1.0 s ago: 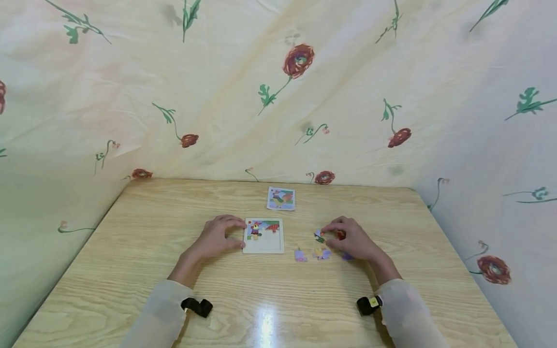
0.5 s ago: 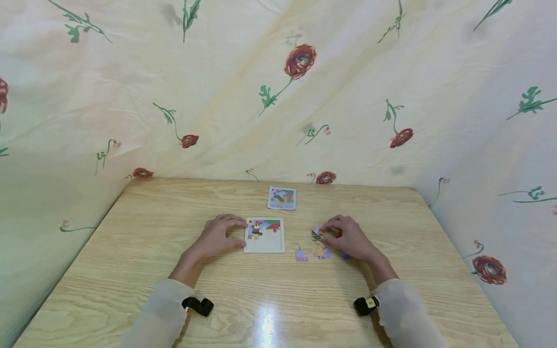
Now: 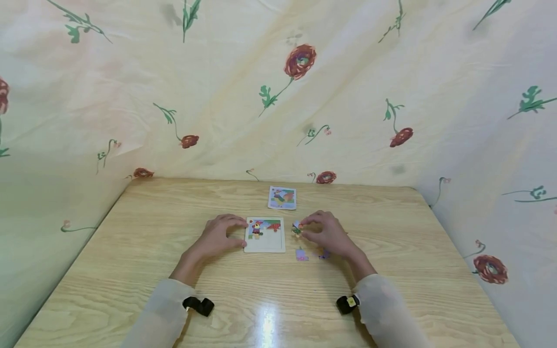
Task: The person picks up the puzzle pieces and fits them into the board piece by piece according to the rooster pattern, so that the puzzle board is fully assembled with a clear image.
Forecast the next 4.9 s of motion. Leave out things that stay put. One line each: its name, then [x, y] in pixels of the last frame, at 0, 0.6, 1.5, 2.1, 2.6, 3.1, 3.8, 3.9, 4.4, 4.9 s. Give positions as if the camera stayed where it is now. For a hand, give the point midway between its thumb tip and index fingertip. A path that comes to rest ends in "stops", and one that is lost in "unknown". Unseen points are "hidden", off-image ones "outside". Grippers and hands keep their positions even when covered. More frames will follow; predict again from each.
green and blue rooster body puzzle piece: [296, 229] [270, 232] [264, 233] stops
right hand: [309, 231] [282, 234] [276, 237] [273, 235] [276, 234] [320, 232] [355, 227] [356, 229] [357, 233] [357, 236]

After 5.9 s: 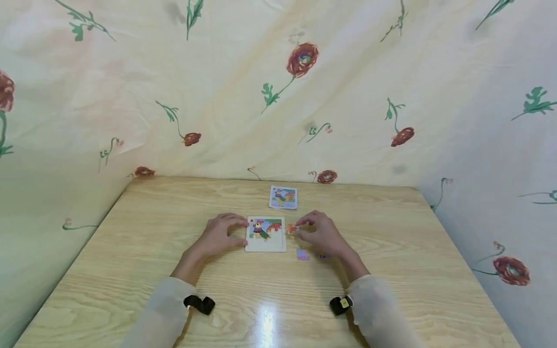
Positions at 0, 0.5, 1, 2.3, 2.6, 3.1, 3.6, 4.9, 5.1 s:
orange rooster tail puzzle piece: [292, 229] [275, 231] stops
right hand: [305, 231] [289, 234] [287, 235] [282, 234] [282, 233] [283, 232] [294, 227] [315, 254] [314, 254]

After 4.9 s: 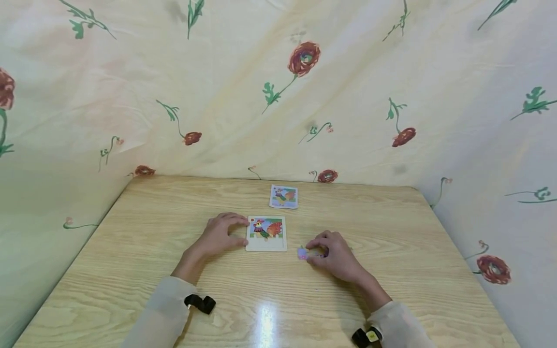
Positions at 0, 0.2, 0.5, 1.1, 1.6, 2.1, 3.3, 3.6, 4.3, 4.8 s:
purple corner puzzle piece: [303, 253] [303, 253] [298, 248] [271, 238] [258, 238] [255, 240] stops
right hand: [316, 255] [316, 255] [309, 250] [283, 240] [270, 239] [267, 242] stops

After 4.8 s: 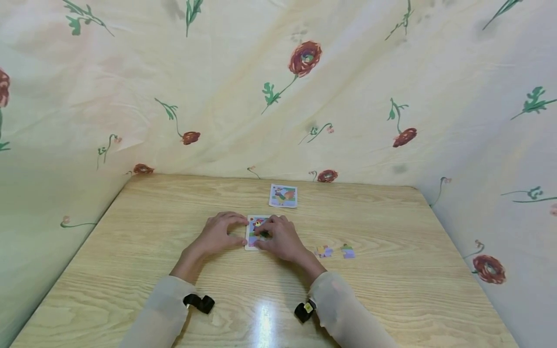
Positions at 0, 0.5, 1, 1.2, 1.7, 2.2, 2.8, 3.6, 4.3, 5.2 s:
right hand: [262, 240] [263, 241] [263, 242] [263, 241] [264, 240] [264, 239] [265, 240] [264, 241] [280, 239] [338, 250]

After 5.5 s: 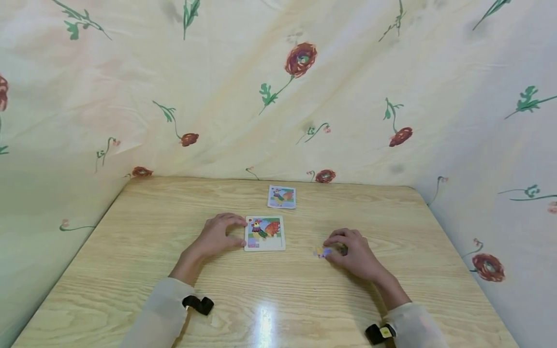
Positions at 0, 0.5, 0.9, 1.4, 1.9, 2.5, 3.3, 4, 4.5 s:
yellow and purple rooster feet puzzle piece: [323, 252] [322, 250] [306, 240] [275, 240] [265, 239] stops
right hand: [335, 251] [332, 251] [316, 243] [287, 242] [276, 241] [276, 243] stops

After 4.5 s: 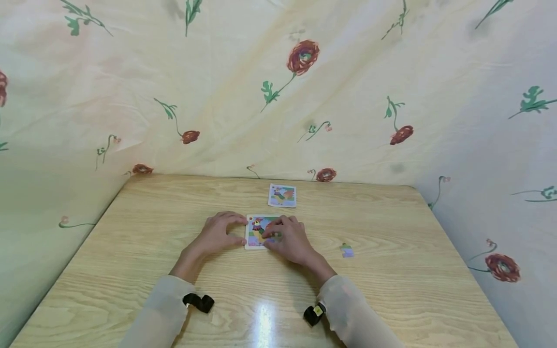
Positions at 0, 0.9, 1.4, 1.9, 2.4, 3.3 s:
green and purple corner puzzle piece: [347, 251] [347, 251] [348, 253] [349, 253] [336, 243] hidden
right hand: [273, 241] [345, 241] [358, 250] [360, 254] [347, 245] unknown

